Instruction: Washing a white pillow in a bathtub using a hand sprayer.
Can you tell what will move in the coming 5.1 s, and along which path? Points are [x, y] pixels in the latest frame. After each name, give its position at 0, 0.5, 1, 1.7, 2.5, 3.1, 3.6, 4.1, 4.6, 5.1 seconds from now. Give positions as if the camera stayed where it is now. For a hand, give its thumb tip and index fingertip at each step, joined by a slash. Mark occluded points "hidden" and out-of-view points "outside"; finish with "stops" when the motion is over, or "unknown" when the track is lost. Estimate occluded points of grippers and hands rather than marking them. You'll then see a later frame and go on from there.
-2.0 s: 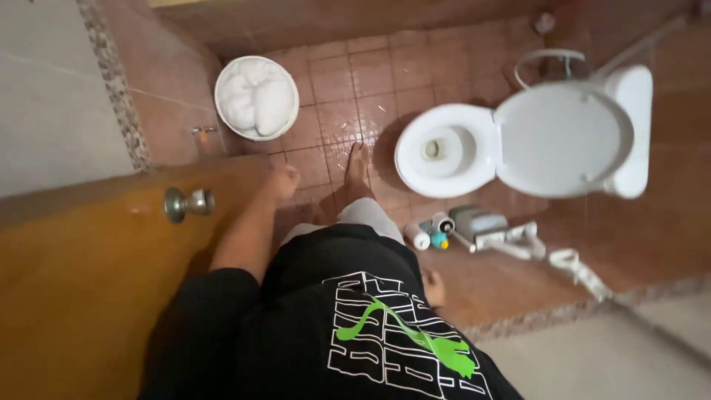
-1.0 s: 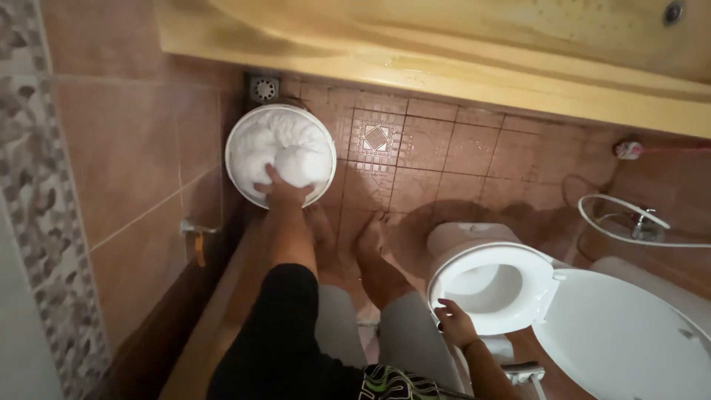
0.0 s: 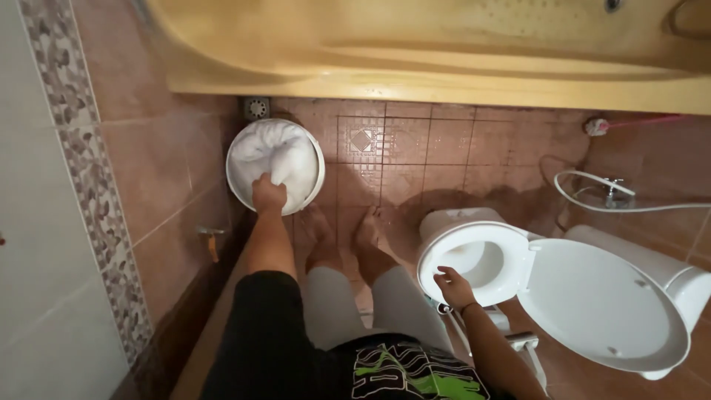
white pillow: [278, 161] [279, 160] [293, 162] [270, 162] [446, 10] outside stops
white hand sprayer with hose: hidden hidden hidden hidden outside outside outside outside outside [667, 75]
left hand: [283, 185]/[270, 175] [289, 185]/[277, 179] [299, 184]/[289, 181] [275, 200]/[265, 192] outside [329, 57]/[316, 53] [376, 145]/[371, 140] [418, 160]/[405, 153] [473, 162]/[462, 152] [508, 150]/[499, 141]
right hand: [435, 277]/[438, 268] [329, 212]/[336, 192] [334, 190]/[339, 168] [322, 215]/[347, 174] [588, 64]/[595, 49] [569, 153]/[569, 151] [625, 225]/[626, 225] outside outside [619, 112]/[615, 105]

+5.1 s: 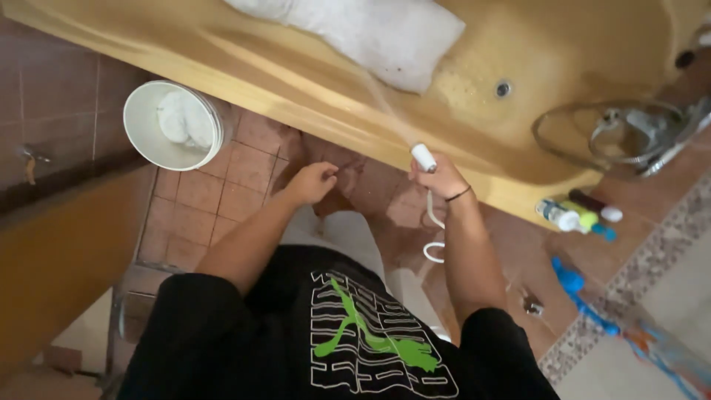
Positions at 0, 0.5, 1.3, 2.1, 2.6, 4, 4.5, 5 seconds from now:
white hand sprayer with hose: [424, 159] [368, 102] [338, 81] [343, 81] [359, 88] [376, 115] [406, 109] [417, 109]
left hand: [335, 178]/[335, 167] [300, 82]/[299, 79] [275, 19]/outside [320, 58]/[324, 55] [349, 111]/[369, 114] [376, 135]/[374, 143] [394, 132]/[388, 120] [369, 126]/[365, 120]
right hand: [417, 178]/[415, 171] [368, 134]/[372, 130] [339, 121]/[346, 119] [343, 119]/[345, 115] [354, 109]/[353, 110] [375, 76]/[370, 78] [389, 115]/[388, 126] [399, 118]/[398, 121]

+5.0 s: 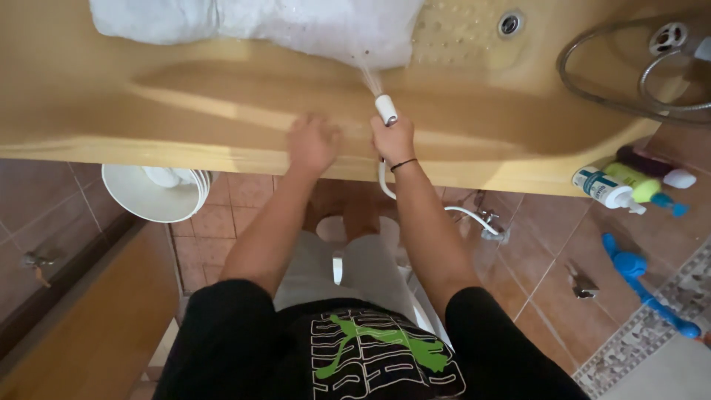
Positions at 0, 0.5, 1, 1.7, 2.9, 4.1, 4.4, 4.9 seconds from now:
white pillow: [261, 20] [261, 20] [261, 20] [261, 20] outside [260, 12] stops
white hand sprayer with hose: [387, 111] [395, 110] [409, 125] [394, 106] [436, 118] [387, 112] [386, 107] [378, 104]
left hand: [341, 135]/[336, 127] [326, 161]/[251, 142] [325, 161]/[249, 137] [329, 156]/[249, 130] [355, 47]/[378, 21] [285, 130]/[270, 110] [290, 124]/[271, 105] [290, 120]/[272, 102]
right hand: [373, 117]/[373, 121] [382, 115]/[386, 117] [405, 126]/[412, 133] [392, 114]/[398, 110] [423, 119]/[422, 125] [378, 119]/[383, 121] [372, 117]/[376, 119] [365, 114]/[372, 118]

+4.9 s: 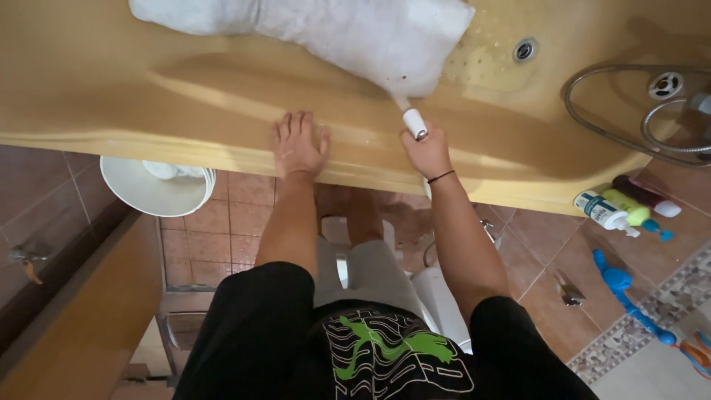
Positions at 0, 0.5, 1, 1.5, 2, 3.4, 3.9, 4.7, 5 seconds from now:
white hand sprayer with hose: [416, 124] [401, 129] [397, 128] [398, 123] [402, 115] [414, 87] [455, 85] [391, 109] [404, 84]
right hand: [402, 133]/[407, 136] [391, 136]/[395, 136] [388, 136]/[394, 135] [388, 129]/[393, 131] [389, 124]/[393, 126] [406, 94]/[410, 94] [436, 86]/[439, 93] [385, 115]/[395, 117] [391, 92]/[396, 95]

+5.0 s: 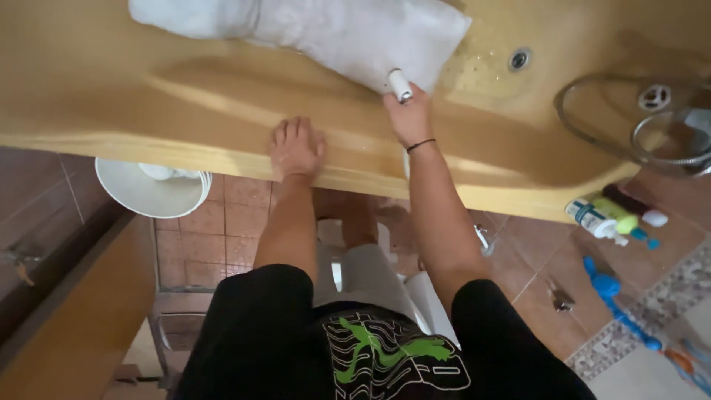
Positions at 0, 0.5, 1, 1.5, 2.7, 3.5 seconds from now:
white hand sprayer with hose: [400, 87] [398, 85] [388, 83] [387, 84] [384, 77] [366, 87]
left hand: [321, 139]/[303, 116] [324, 134]/[306, 114] [332, 128]/[314, 110] [333, 123]/[323, 115] [333, 122]/[320, 111] [334, 123]/[320, 109]
right hand: [387, 95]/[391, 98] [389, 94]/[393, 99] [381, 97]/[384, 97] [376, 99]/[384, 98] [377, 88]/[380, 92] [359, 95]/[368, 96]

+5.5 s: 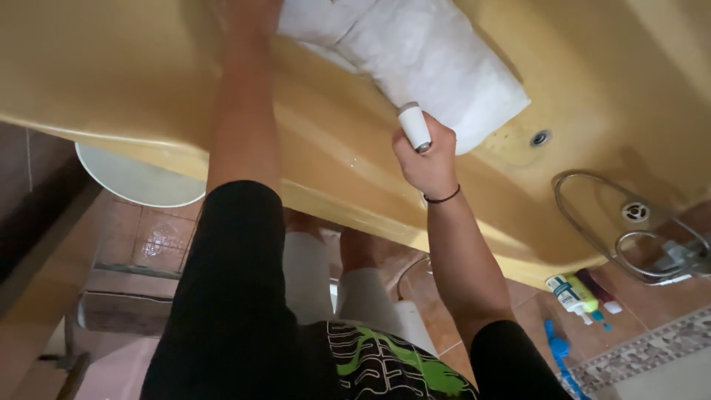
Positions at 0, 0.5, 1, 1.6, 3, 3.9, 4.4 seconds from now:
white pillow: hidden hidden [397, 59] [403, 65] [407, 69] [412, 76] hidden
white hand sprayer with hose: [414, 128] [399, 138] [379, 154] [377, 155] [382, 150] [418, 169] [509, 230]
right hand: [400, 132]/[404, 135] [386, 142]/[389, 140] [367, 160]/[374, 159] [364, 162]/[370, 162] [377, 155]/[382, 152] [406, 176]/[410, 175] [491, 232]/[490, 236]

